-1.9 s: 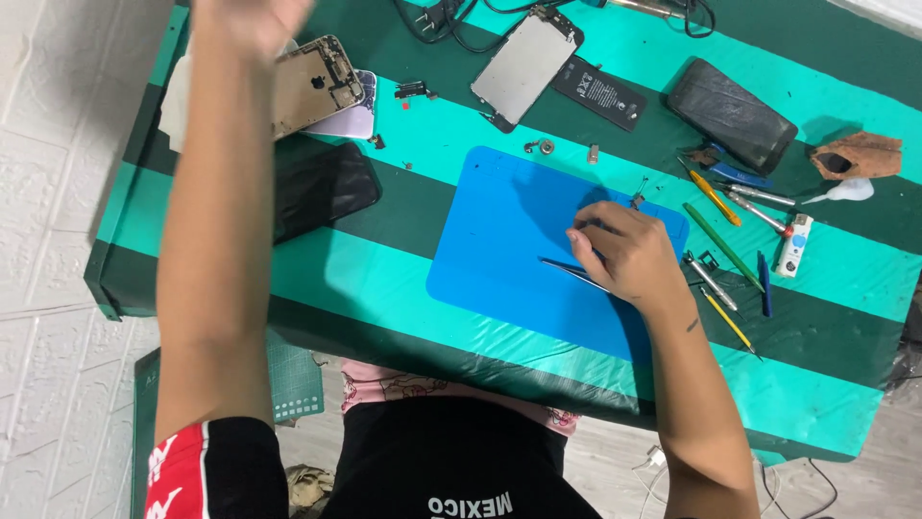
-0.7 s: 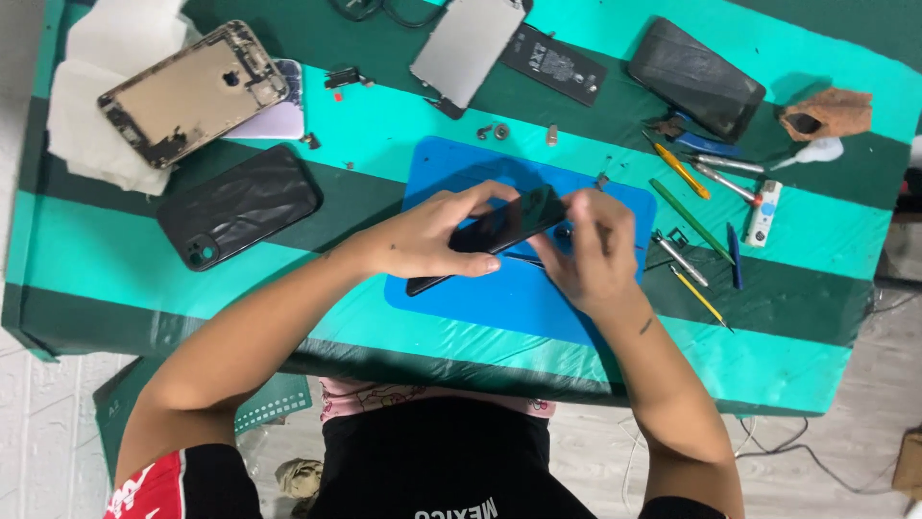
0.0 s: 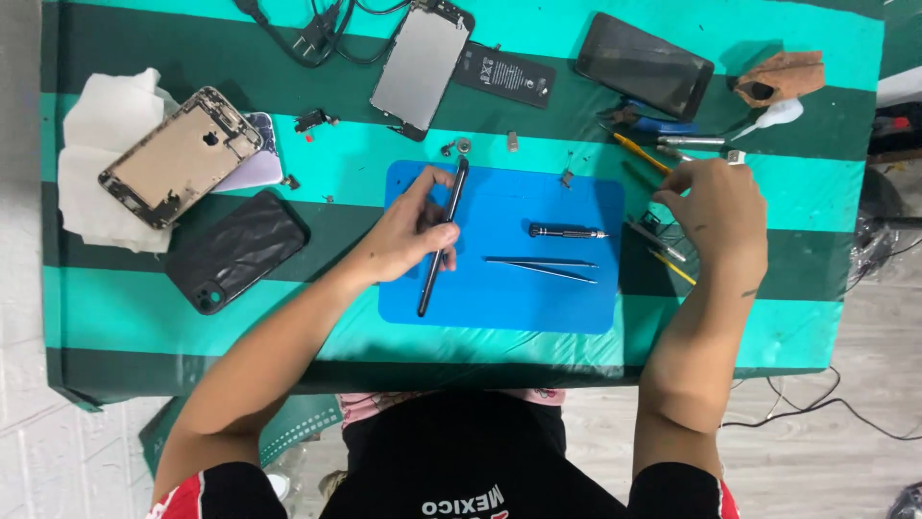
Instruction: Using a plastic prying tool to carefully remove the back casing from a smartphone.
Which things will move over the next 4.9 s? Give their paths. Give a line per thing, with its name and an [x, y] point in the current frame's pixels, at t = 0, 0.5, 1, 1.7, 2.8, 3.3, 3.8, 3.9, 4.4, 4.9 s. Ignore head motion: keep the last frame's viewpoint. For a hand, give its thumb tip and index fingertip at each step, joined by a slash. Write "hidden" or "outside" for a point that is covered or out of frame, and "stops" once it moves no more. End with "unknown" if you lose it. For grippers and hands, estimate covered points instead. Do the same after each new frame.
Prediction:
black smartphone: [442, 236] [450, 233] [445, 235] [410, 241] [408, 244] [412, 249] [424, 248] [432, 243] [416, 237] [392, 247]
green plastic prying tool: [651, 187] [606, 166] [479, 248] [472, 263] [471, 255] [467, 252] [478, 253] [474, 255] [452, 264] [414, 276]
left hand: [462, 230]/[456, 200] [469, 252]/[458, 196] [479, 279]/[430, 213] [461, 283]/[402, 216] [468, 270]/[399, 233] [471, 261]/[406, 234] [473, 248]/[437, 223] [470, 254]/[447, 214] [397, 229]/[442, 156] [376, 211]/[410, 181]
right hand: [660, 199]/[665, 194] [607, 188]/[591, 155] [492, 265]/[466, 245] [487, 280]/[465, 259] [494, 273]/[477, 250] [494, 271]/[473, 246] [491, 266]/[478, 244] [495, 266]/[482, 245] [466, 277]/[448, 249] [428, 292]/[419, 251]

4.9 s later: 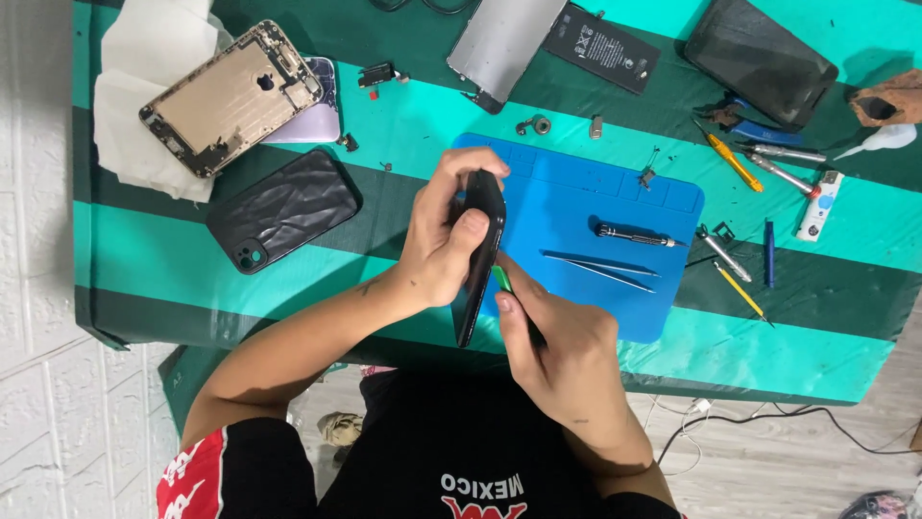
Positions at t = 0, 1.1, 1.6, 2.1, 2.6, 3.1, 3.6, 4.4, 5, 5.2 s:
black smartphone: [480, 252] [501, 247] [503, 224] [493, 246] [500, 251] [495, 260] [492, 258] [504, 259] [519, 267] [525, 259]
green plastic prying tool: [513, 297] [506, 306] [499, 295] [492, 285] [504, 287] [518, 295] [530, 293] [540, 309] [550, 314] [557, 316]
left hand: [476, 216]/[503, 175] [533, 232]/[539, 195] [532, 222]/[525, 176] [513, 218]/[529, 179] [510, 222]/[529, 181] [511, 257]/[537, 203] [498, 283]/[523, 224] [515, 307]/[536, 238] [540, 304]/[554, 223] [550, 300]/[570, 251]
right hand: [508, 303]/[498, 253] [496, 316]/[514, 332] [483, 294]/[494, 286] [480, 304]/[490, 274] [502, 302]/[497, 261] [517, 306]/[503, 274] [529, 303]/[520, 268] [534, 320]/[535, 280] [550, 326]/[540, 286] [555, 332]/[551, 286]

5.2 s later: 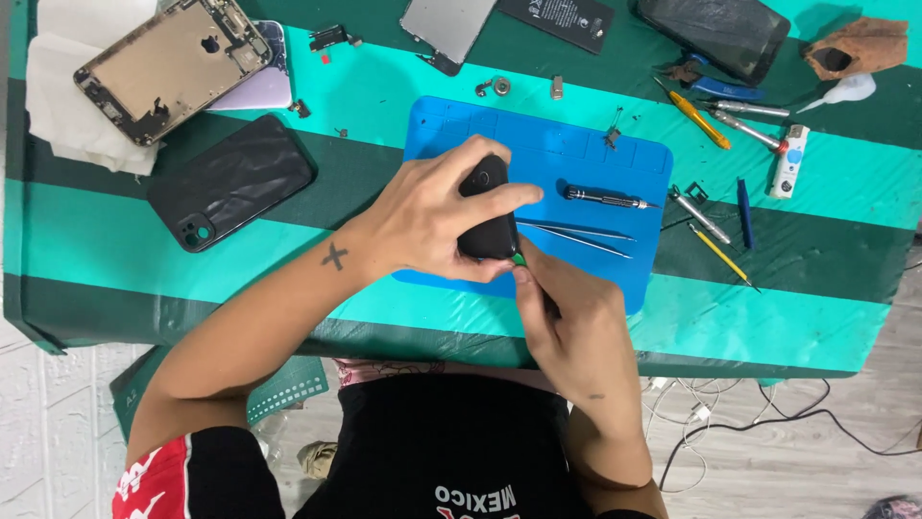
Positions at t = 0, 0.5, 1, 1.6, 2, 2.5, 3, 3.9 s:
black smartphone: [487, 211] [486, 216] [482, 227] [469, 235] [486, 244] [473, 195] [463, 187] [443, 159]
green plastic prying tool: [521, 262] [519, 267] [523, 289] [633, 306] [679, 308] [599, 297] [580, 291] [543, 271]
left hand: [518, 258]/[533, 195] [516, 257]/[547, 201] [515, 271]/[542, 209] [487, 289]/[529, 179] [501, 309]/[543, 191] [498, 200]/[481, 122] [489, 184]/[464, 112] [481, 155]/[434, 101]
right hand: [520, 278]/[515, 234] [516, 271]/[498, 266] [506, 290]/[509, 235] [614, 321]/[605, 281] [571, 292]/[548, 289] [566, 284]/[536, 274] [539, 271]/[515, 264] [486, 250]/[472, 243]

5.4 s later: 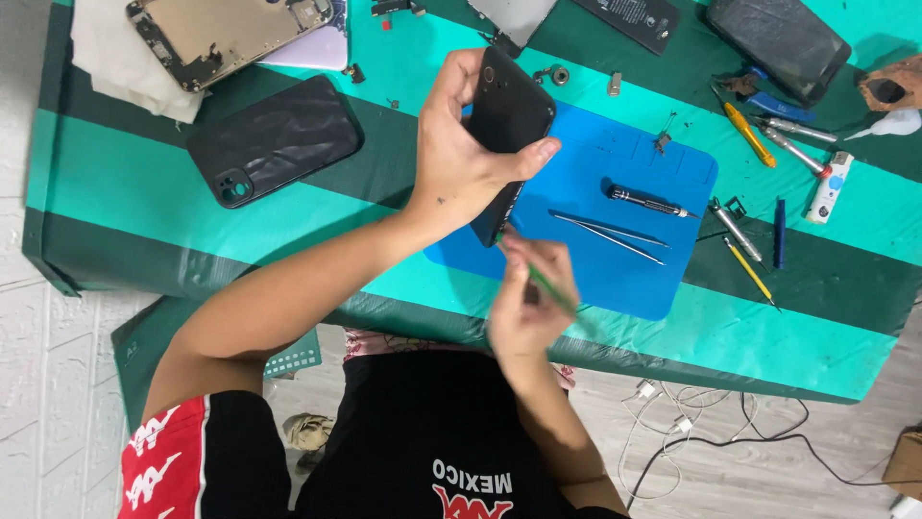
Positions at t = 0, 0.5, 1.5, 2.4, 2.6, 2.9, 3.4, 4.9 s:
black smartphone: [506, 141] [505, 151] [494, 137] [493, 136] [491, 133] [491, 128] [629, 208] [554, 166]
green plastic prying tool: [547, 285] [593, 273] [575, 317] [591, 294] [583, 305] [590, 300] [697, 350] [715, 304]
left hand: [555, 140]/[509, 74] [552, 121]/[519, 82] [458, 51]/[483, 96] [461, 54]/[490, 98] [457, 49]/[493, 98] [439, 46]/[500, 99] [568, 240]/[628, 153] [581, 216]/[600, 147]
right hand: [518, 252]/[504, 240] [545, 263]/[522, 262] [551, 274]/[538, 250] [544, 263]/[524, 247] [544, 271]/[523, 252] [556, 273]/[527, 259] [651, 299]/[647, 258] [660, 268]/[652, 246]

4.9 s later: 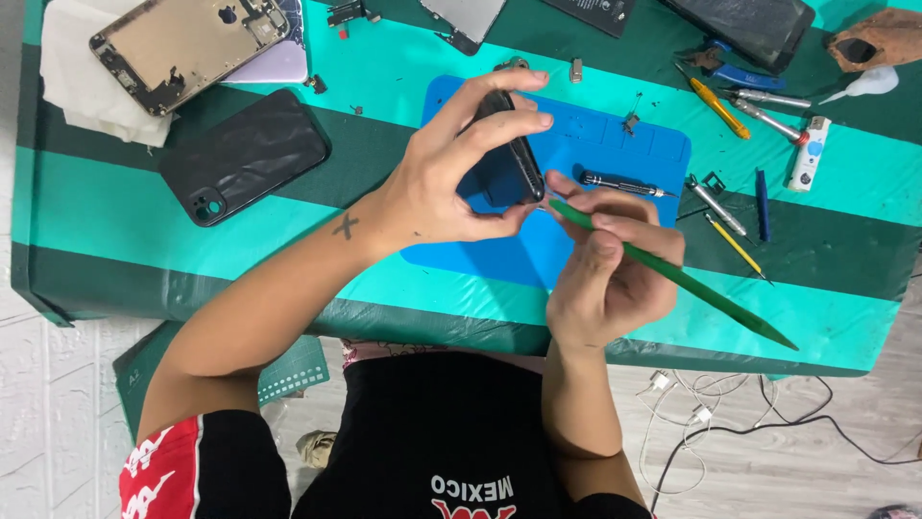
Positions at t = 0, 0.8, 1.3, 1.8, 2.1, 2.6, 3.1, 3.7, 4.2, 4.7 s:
black smartphone: [507, 151] [518, 188] [506, 173] [510, 153] [507, 153] [502, 145] [501, 146] [501, 151] [502, 152] [487, 149]
green plastic prying tool: [668, 271] [685, 261] [700, 247] [639, 265] [638, 274] [639, 277] [612, 273] [570, 281] [569, 284] [547, 274]
left hand: [542, 200]/[544, 127] [542, 234]/[547, 129] [537, 220]/[537, 104] [540, 212]/[541, 79] [539, 204]/[541, 131] [542, 205]/[533, 167] [541, 200]/[539, 167] [527, 204]/[526, 165] [529, 208]/[527, 166] [522, 184]/[505, 144]
right hand: [609, 239]/[605, 220] [593, 214]/[587, 208] [585, 204]/[577, 211] [583, 233]/[579, 219] [592, 241]/[599, 233] [580, 224]/[590, 217] [572, 227]/[588, 220] [537, 226]/[542, 217] [534, 227]/[535, 220] [511, 225]/[512, 211]

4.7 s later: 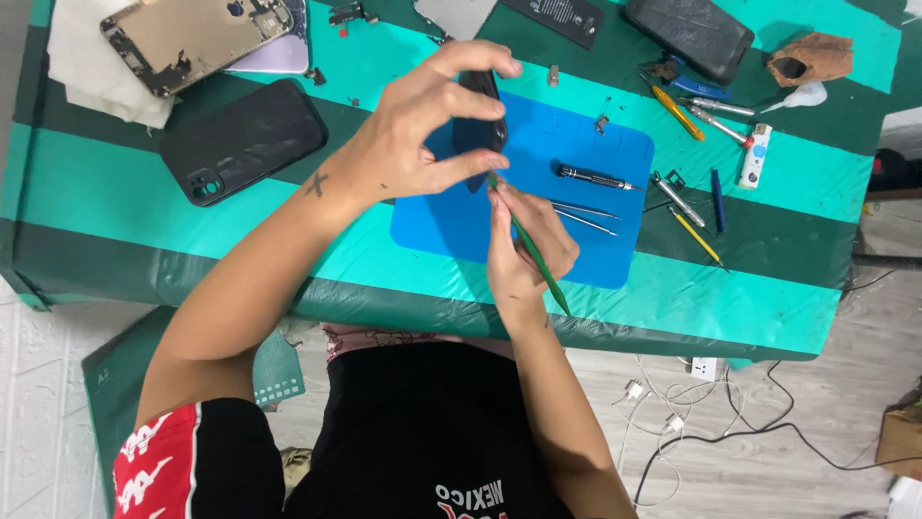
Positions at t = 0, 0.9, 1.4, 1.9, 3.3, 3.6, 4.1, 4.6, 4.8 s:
green plastic prying tool: [530, 247] [539, 250] [699, 140] [647, 99] [617, 142] [588, 148] [576, 167] [706, 156] [588, 103]
left hand: [508, 159]/[495, 119] [512, 178]/[506, 136] [502, 184]/[509, 73] [499, 184]/[509, 74] [488, 182]/[500, 75] [490, 182]/[502, 75] [477, 170]/[492, 67] [491, 185]/[505, 43] [492, 175]/[506, 66]
right hand: [498, 201]/[498, 189] [497, 204]/[494, 192] [623, 174]/[639, 142] [574, 108]/[584, 99] [551, 140]/[569, 136] [521, 140]/[532, 148] [527, 139]/[544, 152] [707, 156]/[664, 148] [487, 182]/[529, 78]

